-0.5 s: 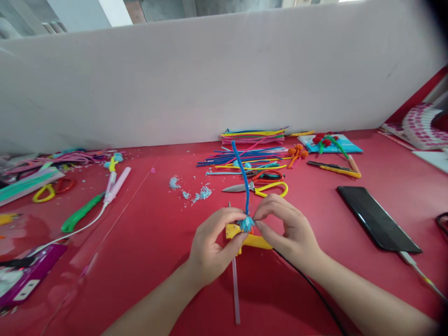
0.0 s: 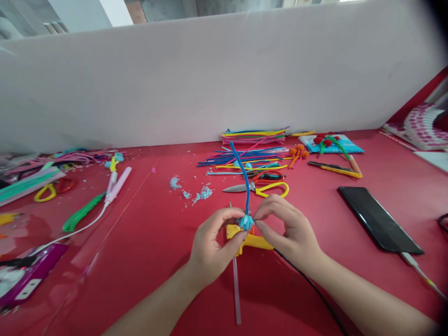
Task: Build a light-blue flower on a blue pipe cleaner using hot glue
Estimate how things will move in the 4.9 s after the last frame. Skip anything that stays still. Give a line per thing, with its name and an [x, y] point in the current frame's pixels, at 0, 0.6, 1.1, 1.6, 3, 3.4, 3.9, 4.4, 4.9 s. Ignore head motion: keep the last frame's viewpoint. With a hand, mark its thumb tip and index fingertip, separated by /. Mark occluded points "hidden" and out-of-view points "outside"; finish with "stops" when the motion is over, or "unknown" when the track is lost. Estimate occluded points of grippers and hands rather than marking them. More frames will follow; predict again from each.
light-blue flower on blue pipe cleaner stem: [246, 220] [247, 221] [247, 222] [246, 224] [248, 233] [249, 232] [213, 195] [213, 193] [214, 185]
yellow hot glue gun with glue stick: [247, 241] [247, 241] [247, 241] [247, 241] [247, 241] [247, 241] [247, 241] [236, 241] [273, 189]
left hand: [242, 232]/[242, 217] [241, 232]/[247, 218] [242, 233]/[247, 220] [245, 235]/[244, 221] [244, 243]/[254, 213] [247, 245]/[256, 210] [209, 200]/[216, 187] [211, 201]/[214, 191] [208, 189]/[213, 185]
right hand: [259, 220]/[258, 225] [260, 221]/[258, 226] [260, 221]/[258, 226] [259, 221]/[257, 226] [257, 210]/[257, 213] [262, 207]/[260, 213] [275, 193]/[281, 209] [253, 246]/[242, 231] [276, 201]/[273, 194]

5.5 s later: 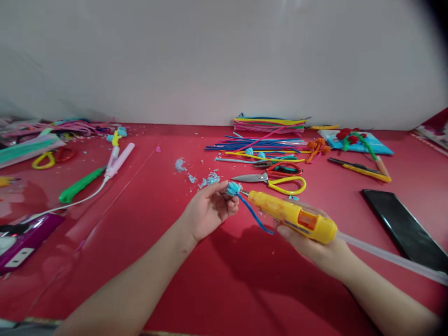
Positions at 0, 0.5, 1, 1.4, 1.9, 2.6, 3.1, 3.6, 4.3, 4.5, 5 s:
light-blue flower on blue pipe cleaner stem: [234, 189] [236, 191] [236, 191] [235, 190] [235, 190] [235, 191] [235, 191] [233, 187] [221, 184] [228, 189] [251, 210]
yellow hot glue gun with glue stick: [294, 216] [295, 219] [293, 218] [294, 220] [296, 222] [294, 223] [295, 224] [287, 220] [263, 229] stops
small light-blue petal: hidden hidden hidden hidden hidden hidden hidden hidden [297, 203] [291, 204] [274, 209]
left hand: [228, 183]/[231, 191] [229, 184]/[233, 192] [229, 186]/[234, 193] [228, 185]/[234, 192] [228, 185]/[239, 192] [229, 186]/[236, 192] [229, 185]/[234, 194] [226, 181]/[228, 187] [222, 180]/[228, 188] [228, 184]/[234, 192] [244, 200]/[247, 210]
right hand: [279, 227]/[280, 230] [279, 231]/[284, 238] [277, 229]/[282, 238] [276, 229]/[281, 237] [277, 230]/[283, 238] [276, 230]/[285, 239] [277, 230]/[283, 238] [275, 228]/[280, 233] [284, 202]/[280, 200] [293, 198]/[290, 203] [281, 207]/[275, 206]

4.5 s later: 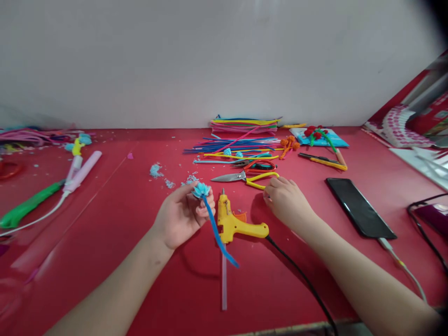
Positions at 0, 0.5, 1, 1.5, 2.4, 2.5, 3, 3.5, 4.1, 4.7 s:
light-blue flower on blue pipe cleaner stem: [202, 192] [227, 209] [234, 218] [234, 220] [240, 231] [240, 230] [237, 226] [229, 209] [237, 214] [237, 213]
small light-blue petal: [265, 200] [247, 206] [245, 217] [245, 224] [245, 230] [244, 228] hidden hidden hidden hidden
left hand: [202, 187]/[207, 194] [220, 201]/[222, 211] [231, 207]/[234, 217] [234, 209]/[234, 222] [241, 217]/[239, 234] [243, 217]/[239, 234] [237, 214]/[238, 227] [235, 224]/[227, 202] [239, 225]/[231, 210] [236, 222]/[234, 210]
right hand: [268, 194]/[266, 199] [253, 203]/[248, 203] [253, 216]/[247, 216] [252, 225]/[251, 229] [253, 233]/[254, 237] [252, 233]/[253, 237] [255, 229]/[250, 224] [246, 206]/[247, 210] [249, 211]/[248, 217] [247, 209]/[248, 218]

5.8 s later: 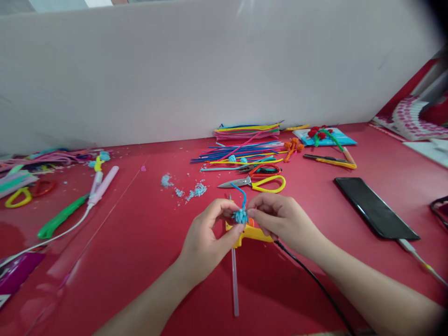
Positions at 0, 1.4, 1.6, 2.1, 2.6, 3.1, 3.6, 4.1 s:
light-blue flower on blue pipe cleaner stem: [241, 216] [242, 218] [242, 215] [220, 196] [183, 183] [206, 198] stops
yellow hot glue gun with glue stick: [248, 233] [248, 233] [248, 233] [237, 229] [273, 182] [272, 197] [267, 208] [268, 208]
left hand: [239, 224]/[238, 214] [241, 226]/[243, 211] [242, 226]/[243, 212] [219, 201]/[220, 193] [180, 185]/[184, 186] [201, 194]/[209, 198] [205, 196]/[206, 204] [204, 196]/[206, 204]
right hand: [249, 212]/[250, 217] [249, 212]/[250, 219] [248, 211]/[250, 218] [252, 242]/[245, 229] [269, 192]/[272, 192] [263, 214]/[258, 214] [257, 223]/[262, 235] [256, 221]/[268, 237]

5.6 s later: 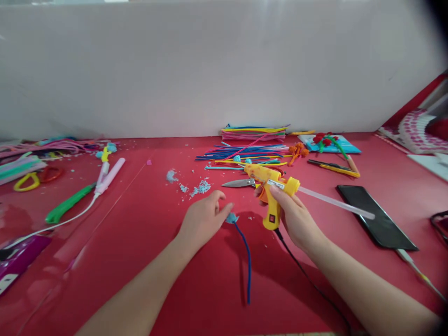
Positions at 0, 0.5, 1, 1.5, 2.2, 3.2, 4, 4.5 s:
light-blue flower on blue pipe cleaner stem: [232, 219] [232, 219] [232, 219] [232, 219] [234, 226] [241, 207] [219, 193] [221, 194]
yellow hot glue gun with glue stick: [272, 185] [259, 202] [243, 188] [245, 186] [278, 185] [264, 212] [279, 210] [275, 214]
left hand: [235, 207]/[233, 205] [265, 233]/[263, 249] [246, 212]/[245, 227] [250, 214]/[254, 225] [235, 233]/[235, 222] [239, 205]/[241, 201] [214, 189]/[218, 189] [215, 190]/[216, 196]
right hand: [270, 188]/[258, 191] [257, 218]/[239, 214] [280, 200]/[279, 198] [270, 197]/[274, 186] [261, 197]/[262, 200] [254, 223]/[256, 220] [261, 225]/[260, 215] [260, 226]/[265, 232]

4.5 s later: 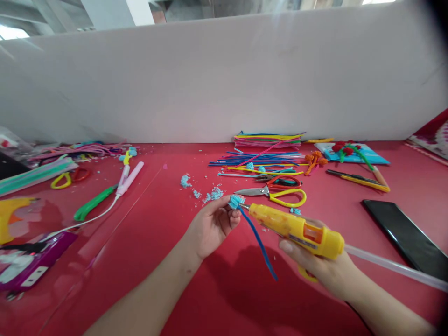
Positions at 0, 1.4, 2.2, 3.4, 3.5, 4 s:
light-blue flower on blue pipe cleaner stem: [237, 203] [237, 203] [222, 193] [252, 219] [255, 222] [264, 233]
yellow hot glue gun with glue stick: [298, 231] [295, 231] [283, 219] [264, 245] stops
small light-blue petal: hidden hidden hidden [276, 218] [277, 223] [270, 234]
left hand: [230, 198]/[231, 204] [228, 199]/[232, 204] [217, 190]/[220, 193] [245, 211]/[248, 216] [247, 214]/[252, 217] [260, 223]/[264, 229]
right hand: [280, 242]/[285, 248] [277, 241]/[284, 253] [270, 230]/[279, 233] [286, 224]/[279, 221] [281, 221]/[279, 225] [271, 230]/[270, 232]

